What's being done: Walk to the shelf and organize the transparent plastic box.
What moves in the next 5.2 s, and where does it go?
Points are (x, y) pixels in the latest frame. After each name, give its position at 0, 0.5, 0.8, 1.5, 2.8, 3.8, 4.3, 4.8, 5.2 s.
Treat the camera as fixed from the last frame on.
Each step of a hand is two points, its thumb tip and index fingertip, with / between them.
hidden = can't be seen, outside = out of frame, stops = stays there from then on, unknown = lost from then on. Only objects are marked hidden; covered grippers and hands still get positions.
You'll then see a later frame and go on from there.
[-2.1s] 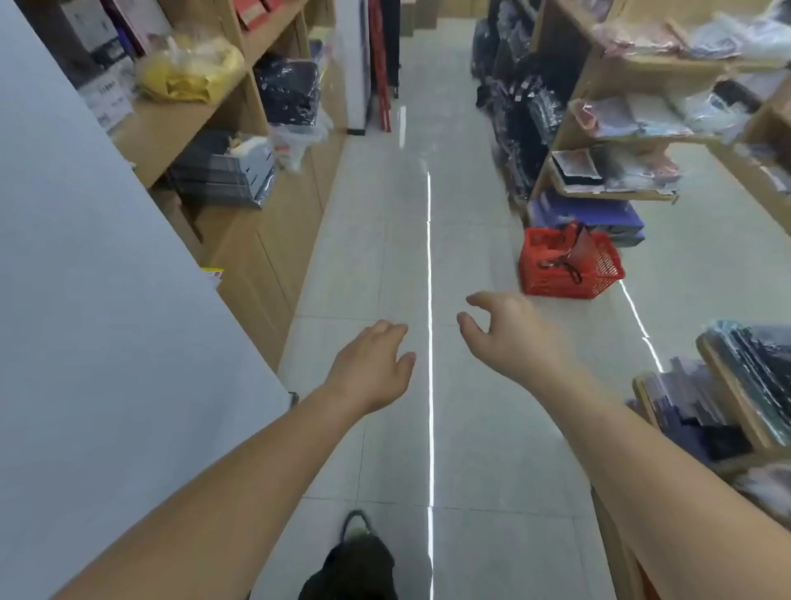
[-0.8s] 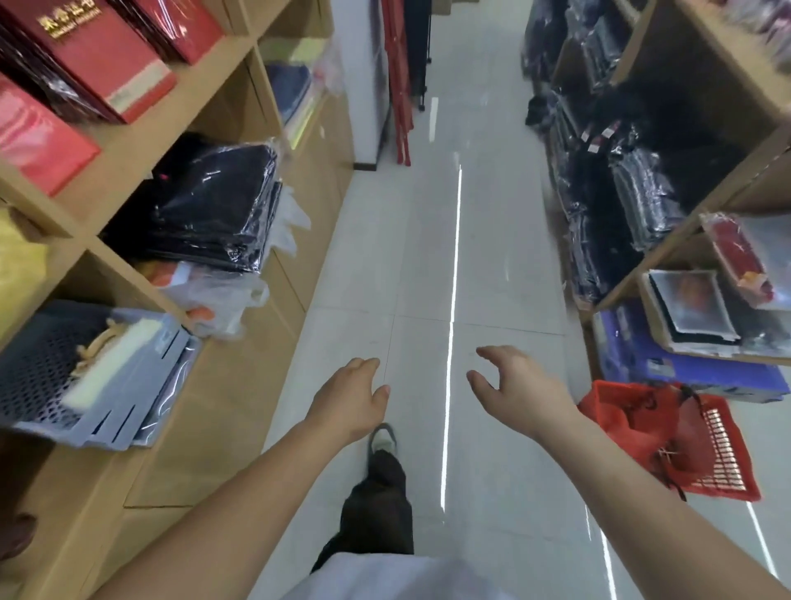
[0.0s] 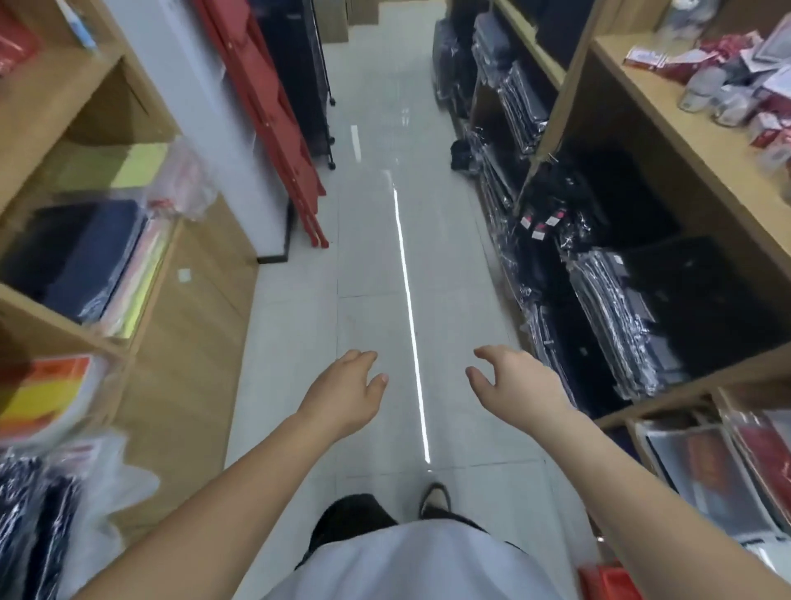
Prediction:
white-lidded jar with pink sticker: hidden (676, 12) (676, 12) (676, 12) (670, 25) (640, 32) (648, 30) (650, 32) (641, 38)
white-lidded clear jar: hidden outside outside outside outside (713, 4) outside (709, 5) (700, 7)
clear tub of colored paper clips: hidden hidden hidden outside outside (692, 9) (686, 9) (686, 34) (678, 43)
left hand: (383, 371)/(373, 352) (431, 167)/(425, 164) (495, 110)/(493, 114) (657, 32)/(664, 34) (669, 24)/(681, 3) (645, 30)/(654, 10) (641, 25)/(648, 15) (654, 21)/(652, 19) (640, 29)/(641, 29)
right hand: (472, 365)/(477, 347) (479, 183)/(489, 187) (539, 112)/(546, 129) (686, 20)/(689, 33) outside (699, 1)/outside outside (700, 1)/outside (689, 12)/(709, 5)

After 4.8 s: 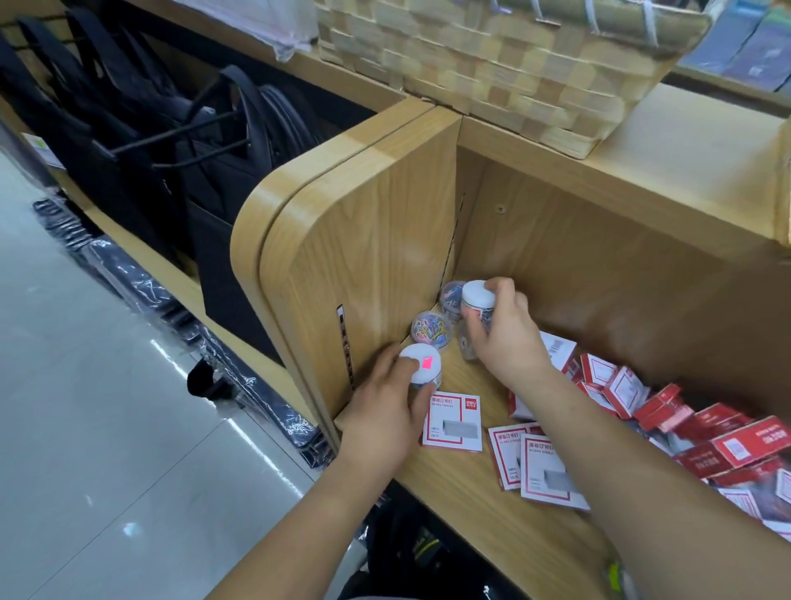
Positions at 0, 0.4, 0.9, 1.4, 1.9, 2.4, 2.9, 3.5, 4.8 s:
white-lidded clear jar: (480, 302) (469, 309) (449, 303) (470, 321) (488, 323) stops
clear tub of colored paper clips: hidden hidden hidden hidden (615, 499) (615, 499) (624, 519) (394, 405) (388, 389)
clear tub of metal pins: hidden hidden hidden hidden hidden (667, 588) (738, 584) (443, 340) (439, 308)
left hand: (429, 385)/(417, 368) (413, 400)/(409, 383) (411, 404)/(411, 372) (409, 402)/(403, 359) (589, 522)/(589, 478) (575, 513)/(591, 488) (615, 552)/(625, 505) (405, 424)/(404, 402) (493, 467)/(505, 436)
right hand: (466, 308)/(485, 290) (463, 330)/(482, 309) (466, 333)/(471, 287) (463, 339)/(472, 320) (604, 561)/(608, 530) (624, 590)/(685, 564) (700, 587)/(757, 558) (430, 369)/(442, 331) (562, 466)/(563, 442)

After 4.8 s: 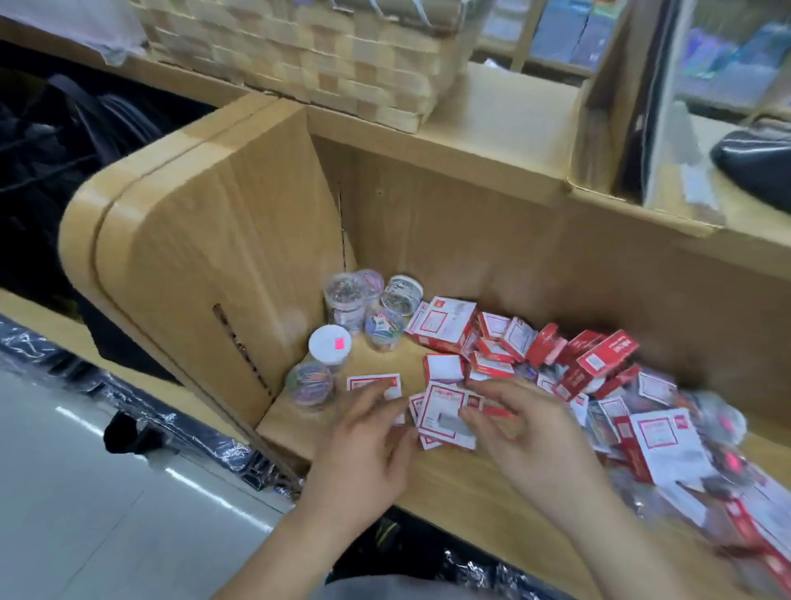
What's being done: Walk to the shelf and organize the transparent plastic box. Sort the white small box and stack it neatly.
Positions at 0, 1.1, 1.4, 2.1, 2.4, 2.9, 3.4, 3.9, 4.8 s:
white and red staple box: (374, 390) (374, 390) (374, 390) (374, 390) (374, 390) (374, 390) (374, 390) (404, 403) (488, 438)
white and red staple box: (423, 423) (423, 423) (423, 423) (423, 423) (423, 423) (423, 423) (423, 423) (423, 423) (452, 420)
white and red staple box: (450, 414) (450, 414) (450, 414) (450, 414) (453, 409) (454, 412) (549, 461) (555, 481) (517, 446)
left hand: (410, 430)/(418, 400) (356, 361)/(352, 341) (347, 363)/(346, 339) (352, 380)/(359, 365) (413, 413)/(421, 392) (451, 446)/(448, 399) (558, 501)/(545, 443) (433, 454)/(418, 400) (450, 461)/(447, 415)
right hand: (463, 411)/(465, 391) (395, 299)/(405, 284) (390, 301)/(401, 288) (393, 338)/(404, 314) (460, 396)/(465, 382) (521, 431)/(523, 409) (569, 471)/(581, 459) (560, 487)/(561, 459) (531, 464)/(525, 430)

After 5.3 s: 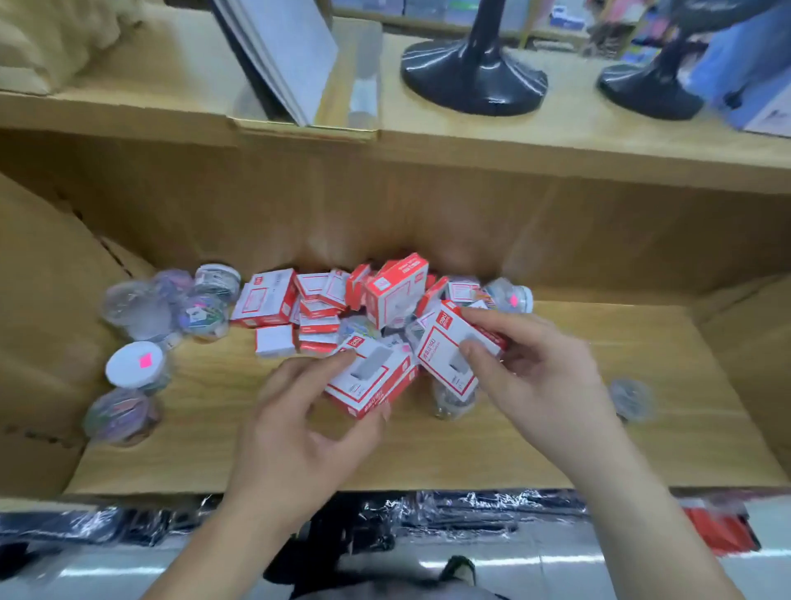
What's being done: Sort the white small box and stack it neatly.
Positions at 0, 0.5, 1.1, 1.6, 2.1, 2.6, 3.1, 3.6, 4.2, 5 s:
clear tub of silver clips: (628, 400) (628, 400) (628, 400) (647, 420) (505, 420) (501, 414) (499, 413) (512, 408) (242, 433) (173, 388)
clear tub of metal pins with pink sticker: (528, 334) (528, 334) (528, 334) (528, 334) (528, 334) (528, 334) (531, 333) (605, 319) (311, 358) (213, 349)
white and red staple box: (377, 388) (634, 361) (629, 347) stops
white and red staple box: (366, 371) (629, 346) (644, 329) stops
white and red staple box: (456, 351) (683, 351) (699, 342) (695, 331) stops
left hand: (383, 415)/(363, 362) (668, 380)/(639, 334) (672, 346)/(650, 311) (676, 438)/(661, 408) (546, 437)/(518, 405) (549, 432)/(508, 398) (553, 431)/(507, 392) (567, 428)/(535, 387) (262, 452)/(216, 416) (268, 409)/(264, 376)
right hand: (468, 347)/(461, 315) (715, 347)/(713, 331) (702, 374)/(716, 341) (663, 342)/(655, 338) (571, 393)/(577, 381) (539, 349)/(527, 318) (528, 352)/(543, 331) (618, 325)/(621, 286) (302, 391)/(291, 342) (293, 390)/(293, 365)

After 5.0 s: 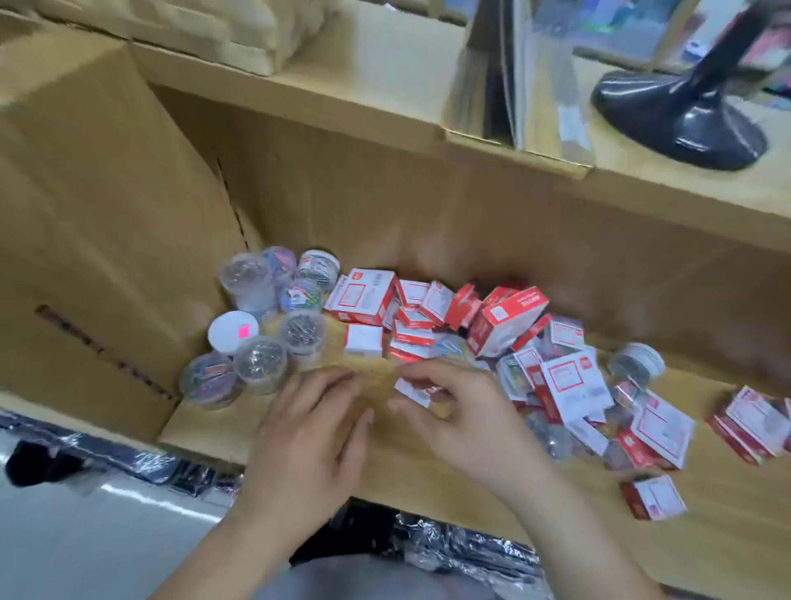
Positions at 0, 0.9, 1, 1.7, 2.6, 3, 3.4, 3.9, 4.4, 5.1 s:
large white and red box with barcode: (575, 386) (569, 386) (574, 386) (708, 465) outside outside stops
white and red staple box: (661, 429) (661, 429) (661, 429) (661, 429) (661, 429) (660, 430) (719, 484) outside outside outside
small white and red box: (655, 497) (635, 485) (652, 485) (616, 476) (616, 476) (616, 476) (647, 496) (662, 485) (710, 499) (663, 531)
left hand: (363, 416)/(363, 381) (582, 430)/(577, 394) (595, 431)/(587, 381) (690, 498)/(701, 454) (666, 532)/(674, 474) (678, 538)/(721, 500) (690, 538)/(673, 496) (684, 527)/(642, 482) (683, 526)/(688, 480) (625, 536)/(612, 483)
right hand: (394, 405)/(393, 377) (645, 489)/(651, 454) (657, 471)/(665, 453) outside outside (683, 476)/(657, 445) (732, 524)/(711, 491) outside outside (645, 507)/(635, 486)

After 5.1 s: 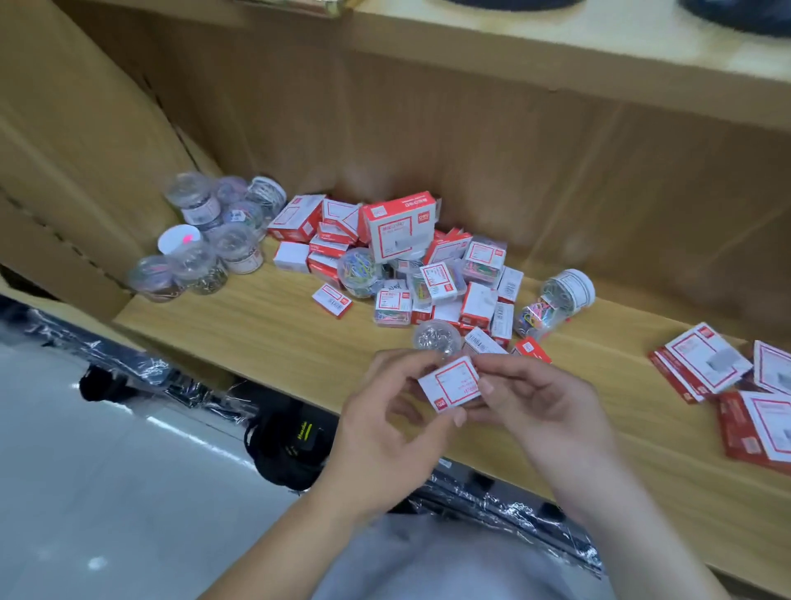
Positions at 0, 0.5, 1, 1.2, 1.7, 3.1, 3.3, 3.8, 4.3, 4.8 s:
clear tub of colored paper clips: (361, 271) (361, 271) (361, 271) (362, 272) (293, 267) (163, 231) stops
small white and red box: (450, 384) (248, 308) (217, 271) (202, 253) stops
large red and white staple box: (400, 226) (400, 226) (394, 224) (400, 229) (355, 242) (270, 297) (274, 289) (386, 259) (449, 265) (438, 259)
pair of thin red and white boxes: hidden hidden hidden hidden (397, 211) (397, 211) (397, 211) (397, 211) (404, 215) (371, 215)
left hand: (453, 410)/(441, 356) (274, 330)/(272, 315) (308, 241)/(310, 217) (350, 279)/(356, 253) (295, 275)/(280, 235) (237, 287)/(238, 281) (233, 275)/(235, 280) (325, 225)/(324, 218) (399, 232)/(392, 217) (361, 235)/(367, 215)
right hand: (485, 388)/(476, 368) (341, 310)/(348, 303) (365, 239)/(383, 193) (360, 238)/(394, 187) (303, 230)/(361, 224) (286, 275)/(281, 268) (268, 292)/(287, 257) (330, 272)/(386, 238) (398, 276)/(449, 245) (384, 268)/(448, 238)

